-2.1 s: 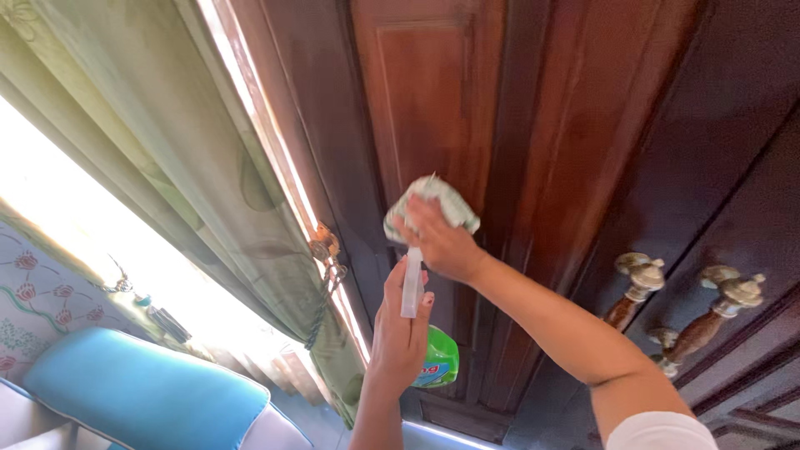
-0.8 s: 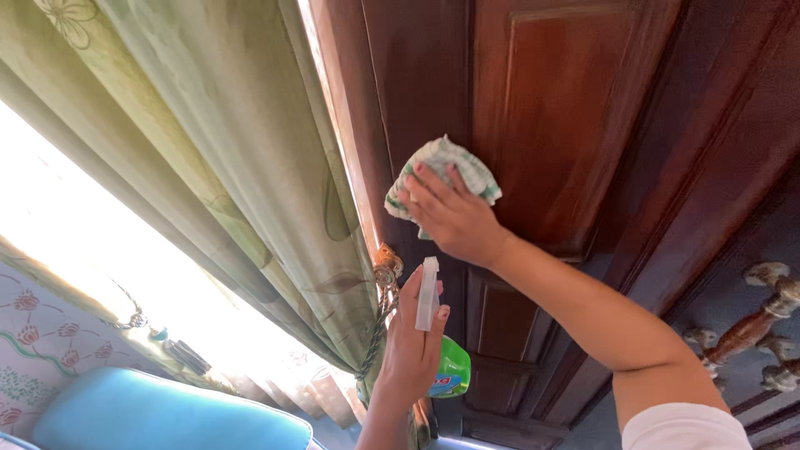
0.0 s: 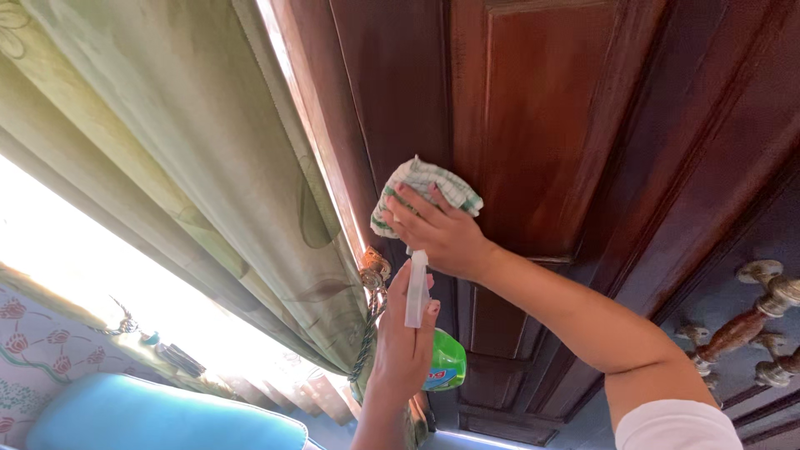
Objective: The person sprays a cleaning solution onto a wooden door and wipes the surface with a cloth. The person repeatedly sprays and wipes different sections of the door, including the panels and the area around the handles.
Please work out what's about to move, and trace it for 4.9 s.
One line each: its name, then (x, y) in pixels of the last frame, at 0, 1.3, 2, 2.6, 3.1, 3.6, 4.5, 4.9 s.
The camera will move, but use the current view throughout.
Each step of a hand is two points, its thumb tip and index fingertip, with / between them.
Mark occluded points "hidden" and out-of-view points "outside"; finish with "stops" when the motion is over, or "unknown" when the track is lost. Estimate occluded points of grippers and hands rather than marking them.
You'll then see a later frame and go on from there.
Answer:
green spray bottle with white nozzle: (441, 347) (446, 351) (457, 366) (536, 429) outside outside (481, 408) (453, 379)
green and white checked cloth: (425, 200) (486, 255) (503, 263) (555, 323) (551, 342) (559, 343) (487, 287) (440, 279)
left hand: (427, 301)/(408, 262) (435, 300)/(415, 261) (448, 312)/(429, 273) (534, 378)/(519, 334) (560, 399)/(545, 357) (572, 411)/(557, 369) (469, 366)/(450, 333) (442, 353)/(427, 327)
right hand: (405, 237)/(386, 212) (476, 281)/(476, 280) (490, 282)/(481, 270) (579, 325)/(566, 302) (561, 347)/(548, 330) (578, 343)/(564, 327) (494, 299)/(493, 272) (432, 302)/(420, 281)

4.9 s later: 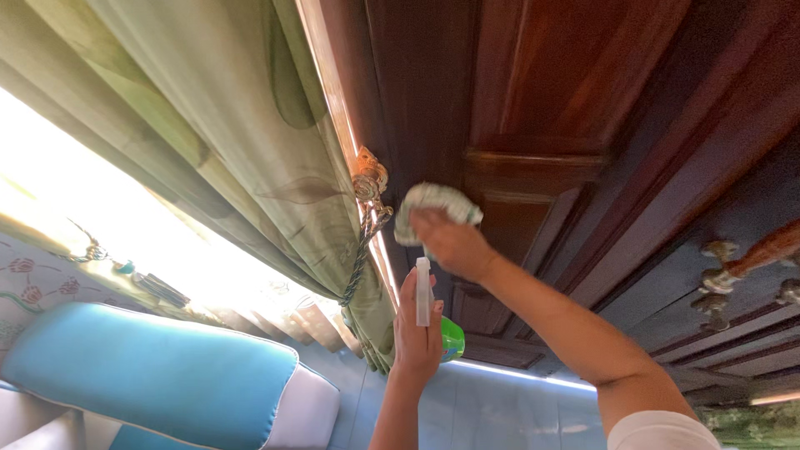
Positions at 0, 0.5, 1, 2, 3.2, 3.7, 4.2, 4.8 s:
green spray bottle with white nozzle: (449, 333) (448, 325) (453, 326) (466, 339) (466, 353) (479, 351) (490, 353) (510, 353)
green and white checked cloth: (435, 211) (436, 203) (550, 215) (482, 228) (465, 286) (508, 234) (492, 303) (556, 260)
left hand: (435, 302)/(415, 269) (433, 298)/(417, 265) (441, 298)/(427, 265) (455, 313)/(444, 278) (456, 334)/(446, 303) (470, 331)/(457, 298) (481, 330)/(470, 298) (501, 329)/(493, 293)
right hand: (424, 240)/(408, 214) (432, 237)/(415, 213) (524, 223)/(522, 209) (463, 245)/(459, 233) (464, 309)/(454, 299) (503, 253)/(490, 240) (500, 324)/(482, 310) (545, 280)/(535, 262)

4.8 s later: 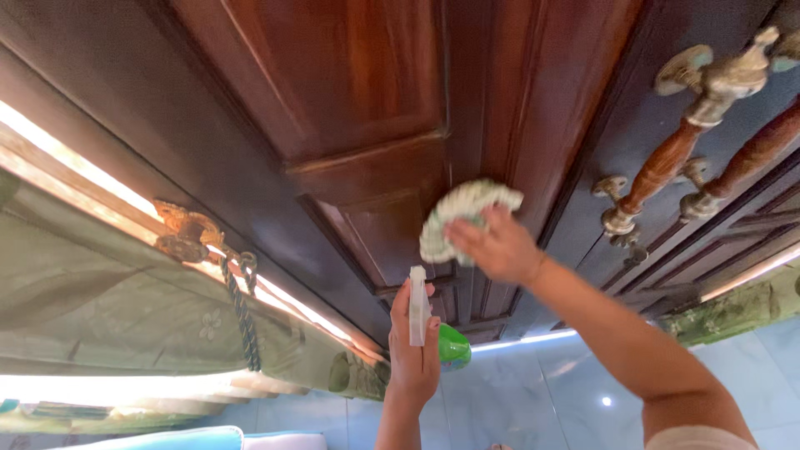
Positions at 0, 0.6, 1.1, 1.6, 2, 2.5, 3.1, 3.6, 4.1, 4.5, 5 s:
green spray bottle with white nozzle: (448, 340) (482, 337) (533, 324) (584, 307) (615, 322) (653, 310) (726, 306) (713, 311) (675, 322) (701, 319) (758, 355)
green and white checked cloth: (465, 219) (476, 184) (518, 29) outside outside outside (577, 140) outside (562, 183) outside (594, 150)
left hand: (430, 317)/(409, 282) (461, 306)/(437, 265) (502, 270)/(467, 201) (531, 189)/(480, 81) (566, 179)/(496, 67) (605, 165)/(531, 56) (685, 169)/(614, 70) (664, 174)/(595, 71) (645, 189)/(583, 96) (668, 181)/(609, 77) (726, 201)/(660, 96)
right hand: (463, 243)/(444, 229) (482, 213)/(458, 192) (499, 88)/(479, 33) outside outside outside (568, 187)/(557, 147) outside (566, 220)/(539, 192) (650, 1)/outside (585, 194)/(579, 151)

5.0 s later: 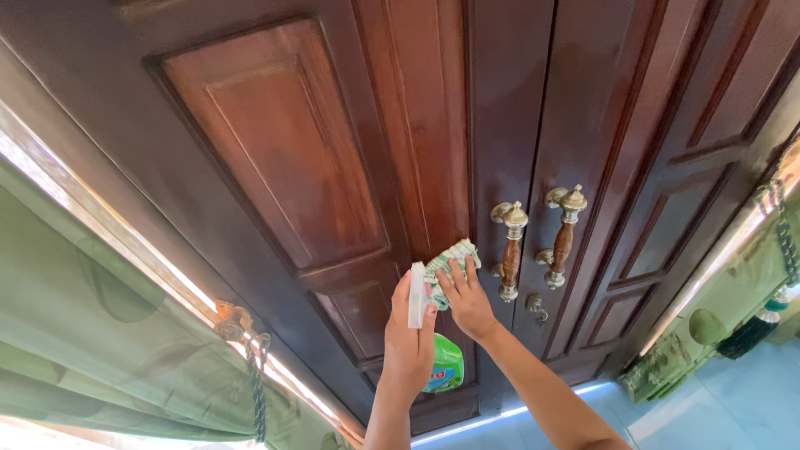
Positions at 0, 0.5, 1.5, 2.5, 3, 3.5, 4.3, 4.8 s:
green spray bottle with white nozzle: (441, 354) (460, 350) (467, 357) (453, 359) (452, 361) (439, 365) (411, 373) (379, 384)
green and white checked cloth: (450, 269) (429, 228) (431, 274) (428, 288) (434, 298) (411, 308) (381, 290) (331, 307)
left hand: (428, 306)/(411, 273) (442, 305)/(419, 276) (450, 331)/(425, 310) (441, 340)/(422, 319) (439, 340)/(418, 319) (424, 346)/(404, 325) (393, 353)/(372, 334) (358, 365)/(335, 346)
right hand: (451, 291)/(440, 271) (434, 249)/(418, 234) (433, 292)/(420, 278) (431, 302)/(419, 291) (436, 316)/(424, 301) (415, 329)/(399, 317) (376, 309)/(362, 294) (328, 327)/(309, 312)

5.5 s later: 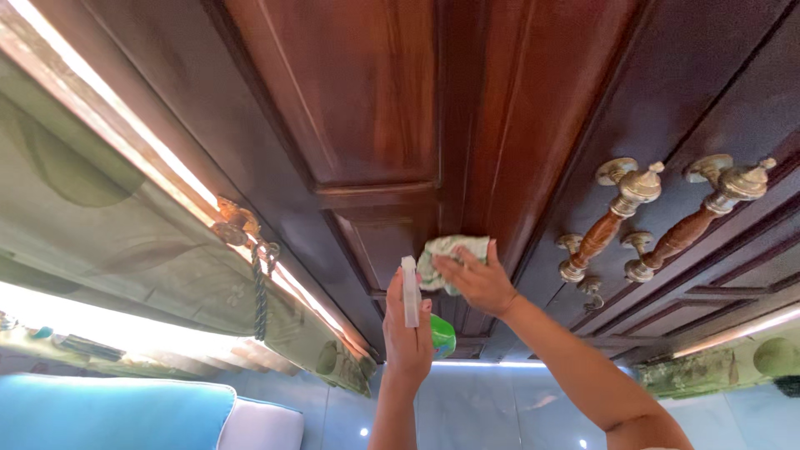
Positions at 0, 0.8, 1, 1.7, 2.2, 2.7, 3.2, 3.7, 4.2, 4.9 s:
green spray bottle with white nozzle: (440, 333) (517, 344) (536, 348) (653, 359) (687, 362) (699, 366) (734, 375) (718, 381) (653, 399) (623, 365)
green and white checked cloth: (451, 261) (519, 249) (523, 265) (600, 301) (651, 230) (617, 258) (730, 255) (657, 289) (609, 273) (657, 229)
left hand: (422, 302)/(401, 270) (504, 310)/(488, 272) (525, 313)/(509, 275) (636, 318)/(618, 278) (666, 320)/(646, 277) (680, 321)/(658, 278) (712, 330)/(691, 285) (690, 335)/(669, 291) (639, 335)/(623, 294) (604, 317)/(586, 275)
right hand: (455, 276)/(435, 260) (513, 263)/(515, 243) (520, 283)/(517, 261) (621, 330)/(625, 297) (630, 253)/(651, 227) (612, 288)/(616, 265) (734, 265)/(767, 237) (671, 298)/(668, 278) (637, 274)/(618, 260) (651, 247)/(657, 226)

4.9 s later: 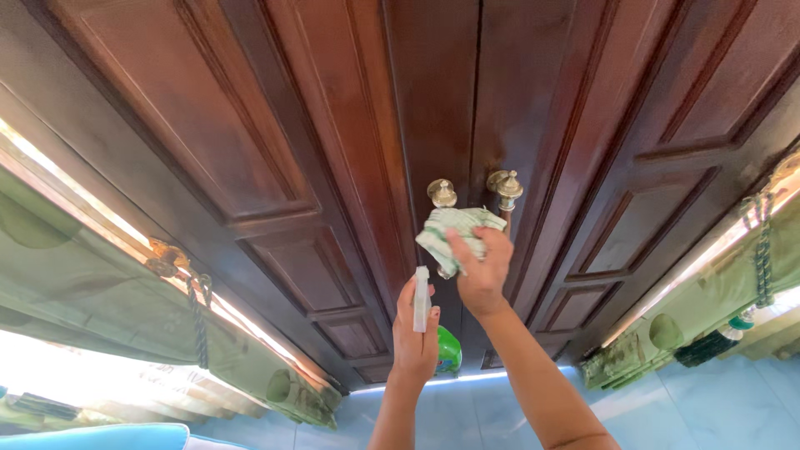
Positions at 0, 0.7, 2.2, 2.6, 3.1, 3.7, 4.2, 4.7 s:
green spray bottle with white nozzle: (445, 345) (437, 342) (504, 337) (540, 332) (552, 328) (534, 332) (520, 329) (528, 330)
green and white checked cloth: (456, 238) (443, 237) (499, 240) (496, 242) (503, 245) (501, 232) (495, 244) (508, 258)
left hand: (431, 310)/(415, 278) (423, 305)/(407, 275) (494, 298)/(479, 266) (522, 294)/(503, 266) (531, 288)/(509, 259) (519, 288)/(500, 258) (506, 286)/(489, 255) (514, 284)/(500, 251)
right hand: (459, 252)/(450, 235) (442, 252)/(430, 235) (503, 264)/(492, 243) (504, 272)/(493, 250) (506, 272)/(496, 251) (499, 252)/(496, 228) (502, 265)/(492, 241) (512, 280)/(505, 256)

